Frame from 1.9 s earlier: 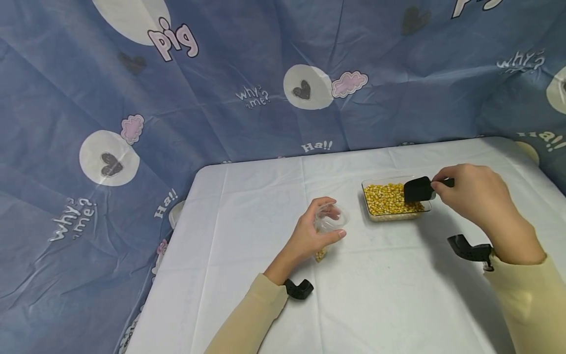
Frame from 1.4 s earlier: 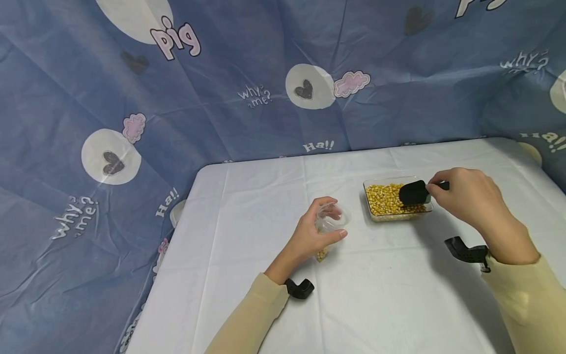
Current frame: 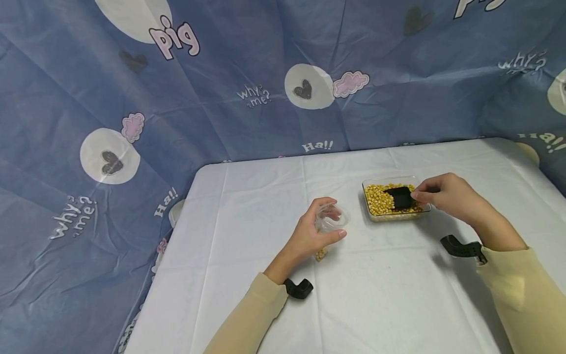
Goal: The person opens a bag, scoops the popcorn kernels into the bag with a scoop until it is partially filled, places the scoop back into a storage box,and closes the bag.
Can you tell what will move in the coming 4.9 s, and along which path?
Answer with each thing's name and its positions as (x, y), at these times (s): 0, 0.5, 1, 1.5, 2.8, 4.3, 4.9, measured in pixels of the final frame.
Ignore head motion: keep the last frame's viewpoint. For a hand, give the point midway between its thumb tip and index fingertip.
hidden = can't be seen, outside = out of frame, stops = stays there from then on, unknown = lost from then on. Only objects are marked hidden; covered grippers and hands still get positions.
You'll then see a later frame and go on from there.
black plastic scoop: (403, 197) (400, 198) (400, 196) (400, 190) (402, 182) (379, 194) (360, 211)
right hand: (403, 197) (400, 199) (411, 195) (412, 191) (415, 184) (394, 195) (373, 208)

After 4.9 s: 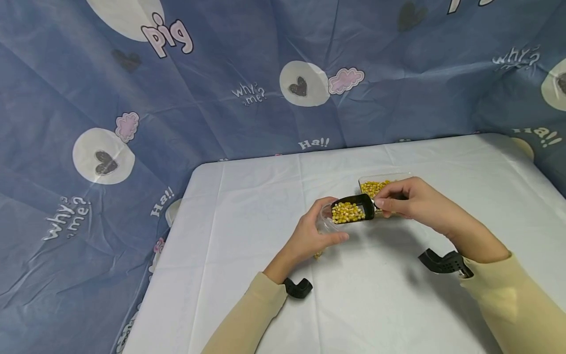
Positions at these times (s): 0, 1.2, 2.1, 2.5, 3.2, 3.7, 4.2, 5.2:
black plastic scoop: (356, 208) (343, 210) (339, 209) (340, 210) (337, 210) (346, 205) (371, 194) (412, 196)
right hand: (369, 205) (353, 208) (347, 212) (348, 212) (345, 212) (357, 206) (381, 196) (419, 197)

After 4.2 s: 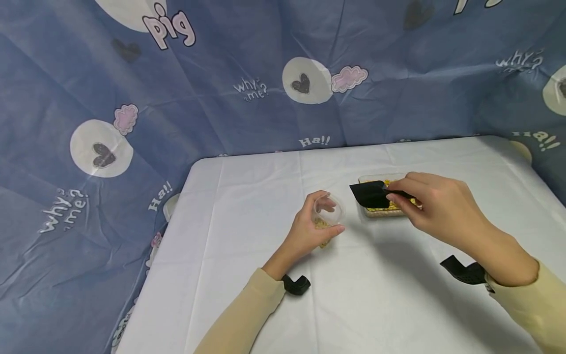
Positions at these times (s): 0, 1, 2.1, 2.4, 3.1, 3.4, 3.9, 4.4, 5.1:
black plastic scoop: (373, 194) (413, 196) (422, 183) (418, 184) (414, 186) (411, 187) (409, 190) (405, 191) (398, 194)
right hand: (383, 195) (420, 198) (431, 184) (425, 185) (414, 186) (414, 185) (413, 186) (410, 190) (401, 193)

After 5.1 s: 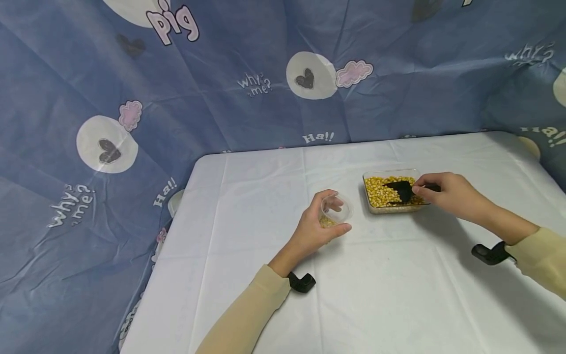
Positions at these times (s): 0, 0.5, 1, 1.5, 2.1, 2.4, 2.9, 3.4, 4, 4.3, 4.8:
black plastic scoop: (402, 191) (401, 192) (403, 191) (405, 190) (406, 186) (408, 185) (409, 185) (408, 181) (403, 177) (399, 173) (389, 174)
right hand: (405, 190) (404, 195) (407, 197) (411, 192) (417, 190) (420, 191) (421, 190) (420, 187) (416, 184) (412, 182) (401, 181)

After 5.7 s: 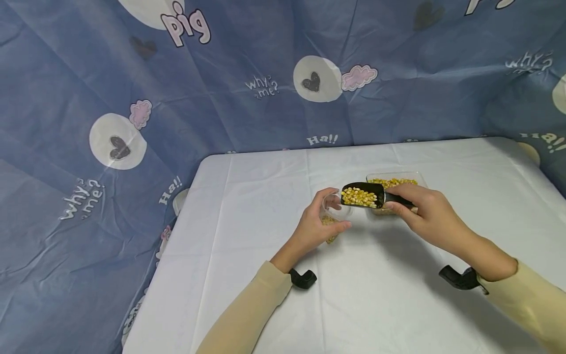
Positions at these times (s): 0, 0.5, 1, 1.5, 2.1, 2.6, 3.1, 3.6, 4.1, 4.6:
black plastic scoop: (366, 195) (355, 203) (349, 204) (344, 203) (340, 199) (343, 196) (372, 180) (394, 183) (405, 187) (415, 190)
right hand: (380, 201) (367, 206) (361, 204) (359, 201) (356, 193) (357, 193) (387, 183) (407, 187) (418, 189) (429, 191)

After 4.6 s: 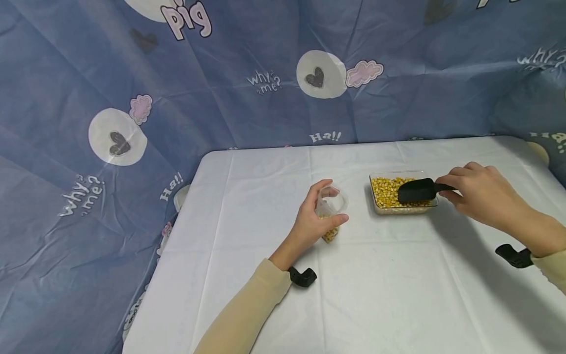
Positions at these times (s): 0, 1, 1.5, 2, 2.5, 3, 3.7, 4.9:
black plastic scoop: (420, 190) (416, 190) (410, 191) (405, 191) (405, 191) (404, 192) (410, 189) (409, 187)
right hand: (434, 191) (432, 194) (421, 195) (413, 191) (411, 193) (413, 196) (422, 196) (423, 193)

